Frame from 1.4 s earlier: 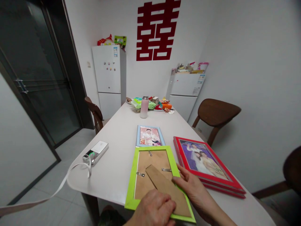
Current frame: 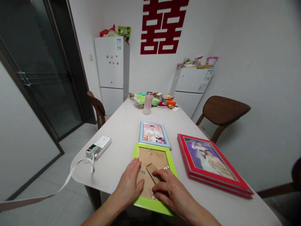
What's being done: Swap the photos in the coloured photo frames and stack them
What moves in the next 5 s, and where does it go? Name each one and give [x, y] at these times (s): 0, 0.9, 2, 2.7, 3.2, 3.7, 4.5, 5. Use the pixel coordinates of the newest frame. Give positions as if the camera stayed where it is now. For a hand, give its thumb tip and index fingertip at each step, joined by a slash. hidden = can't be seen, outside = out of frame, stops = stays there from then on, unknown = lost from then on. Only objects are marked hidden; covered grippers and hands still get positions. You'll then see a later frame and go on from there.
lime green photo frame: [154, 173] [155, 172] [155, 174] [161, 180] [161, 180] [156, 175] [160, 177] [160, 176]
larger brown backing board with stand: [153, 171] [156, 168] [153, 175] [145, 169] [144, 172] [131, 171] [111, 169] [111, 169]
photo of woman in yellow dress: hidden hidden hidden hidden hidden [155, 173] [160, 175] [142, 161]
left hand: [139, 180]/[142, 163] [136, 179]/[141, 161] [135, 179]/[137, 160] [137, 162]/[137, 161] [134, 161]/[135, 164] unknown
right hand: [156, 191]/[151, 192] [141, 168]/[139, 168] [151, 157]/[149, 154] [155, 178]/[151, 165] [163, 172]/[158, 165] [166, 178]/[166, 182] [178, 170]/[178, 156] [175, 169]/[178, 156]

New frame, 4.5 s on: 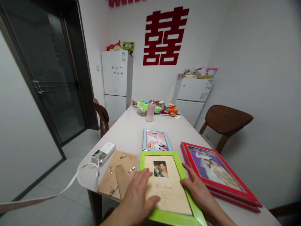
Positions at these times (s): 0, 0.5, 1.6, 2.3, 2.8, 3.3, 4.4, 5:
larger brown backing board with stand: [119, 174] [119, 174] [119, 174] [119, 174] [119, 174] [119, 174] [118, 174] [160, 180]
photo of woman in yellow dress: [165, 182] [147, 166] [139, 177] [148, 154] [169, 181] [165, 180] [163, 184] hidden
left hand: [153, 196]/[152, 173] [146, 185]/[147, 163] [124, 187]/[126, 173] [136, 174]/[142, 162] [150, 182]/[146, 167] [155, 208]/[155, 185] [110, 197]/[115, 175] [155, 211]/[154, 185]
right hand: [182, 178]/[182, 164] [180, 177]/[182, 164] [154, 178]/[154, 167] [158, 164]/[152, 161] [176, 168]/[173, 160] [171, 166]/[168, 161] [125, 201]/[121, 179] [179, 210]/[170, 190]

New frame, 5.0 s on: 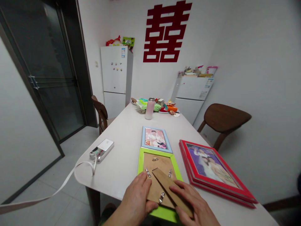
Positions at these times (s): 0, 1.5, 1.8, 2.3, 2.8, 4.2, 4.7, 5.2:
lime green photo frame: [160, 180] [160, 177] [160, 176] [160, 177] [160, 179] [193, 157] [211, 161] [216, 163]
photo of woman in yellow dress: hidden hidden hidden hidden hidden [193, 155] [211, 160] [212, 162]
left hand: [153, 208]/[152, 182] [162, 223]/[156, 186] [162, 223]/[156, 186] [162, 224]/[158, 187] outside/[155, 191] [192, 167]/[171, 145] [203, 175]/[198, 161] [169, 157]/[166, 149]
right hand: [177, 206]/[168, 187] [168, 209]/[158, 199] [167, 209]/[158, 197] [152, 180]/[145, 178] [156, 159]/[154, 160] [211, 163]/[208, 153] [231, 164]/[228, 156] [200, 165]/[194, 155]

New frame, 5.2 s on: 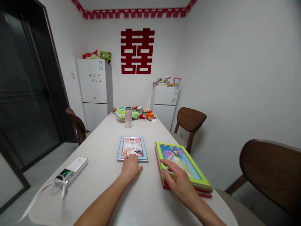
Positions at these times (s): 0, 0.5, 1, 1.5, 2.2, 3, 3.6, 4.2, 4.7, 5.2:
light blue photo frame: [133, 148] [130, 182] [125, 164] [124, 175] [126, 180] [126, 181] [127, 183] [130, 182] [130, 183] [132, 201]
smaller brown backing board with stand: hidden hidden hidden [110, 177] [112, 180] [116, 177] [117, 183] [124, 183] [118, 186] [104, 182]
pink photo of person in white: [133, 147] [130, 180] [125, 159] hidden hidden hidden hidden hidden hidden hidden
left hand: [143, 166]/[140, 157] outside/[139, 206] [122, 187]/[120, 170] [107, 196]/[104, 180] [116, 214]/[117, 190] [121, 217]/[119, 202] [120, 219]/[118, 204] [126, 220]/[124, 200] [126, 219]/[123, 201] [112, 184]/[113, 172]
right hand: [165, 169]/[161, 159] [149, 188]/[147, 175] [141, 179]/[141, 165] [129, 192]/[127, 177] [129, 198]/[124, 187] [116, 178]/[116, 179] [141, 175]/[137, 175] [132, 162]/[131, 161] [132, 171]/[132, 164] [131, 184]/[129, 174]

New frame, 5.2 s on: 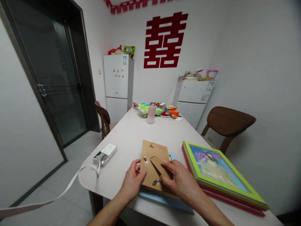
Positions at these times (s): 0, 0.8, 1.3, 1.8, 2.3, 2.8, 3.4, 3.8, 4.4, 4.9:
light blue photo frame: [165, 191] [162, 176] [164, 173] [161, 176] [159, 177] stops
smaller brown backing board with stand: [156, 166] [125, 167] [121, 163] [121, 163] [121, 163] [121, 163] [121, 163] [121, 163] [121, 163] [123, 165]
pink photo of person in white: hidden [160, 175] [163, 171] [136, 161] [138, 169] [139, 158] [163, 174] [164, 172] [158, 173] [161, 173]
left hand: [145, 171]/[144, 162] [116, 165]/[116, 159] [160, 190]/[156, 167] [131, 165]/[130, 153] [125, 175]/[124, 165] [138, 175]/[143, 160] [143, 176]/[142, 163] [149, 189]/[152, 177] [151, 191]/[155, 183] [117, 187]/[119, 169]
right hand: [163, 176]/[160, 166] [179, 183]/[178, 172] [178, 174]/[181, 160] [179, 179]/[178, 168] [169, 176]/[168, 167] [149, 159]/[154, 147] [174, 168]/[175, 159] [173, 166]/[172, 157] [168, 167]/[166, 160] [135, 184]/[135, 169]

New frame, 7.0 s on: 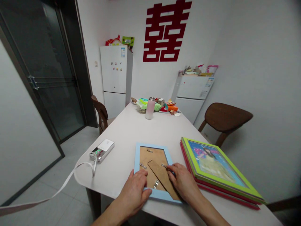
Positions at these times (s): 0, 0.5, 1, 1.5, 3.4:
light blue photo frame: [156, 169] [157, 167] [157, 172] [156, 170] [162, 150]
smaller brown backing board with stand: [156, 168] [156, 167] [157, 170] [156, 168] [157, 149]
left hand: [150, 191]/[150, 188] [152, 203]/[148, 187] [149, 204]/[148, 190] [149, 202]/[148, 191] [150, 173]/[146, 174]
right hand: [169, 170]/[165, 169] [168, 164]/[166, 168] [168, 172]/[164, 170] [160, 192]/[152, 191] [165, 160]/[157, 162]

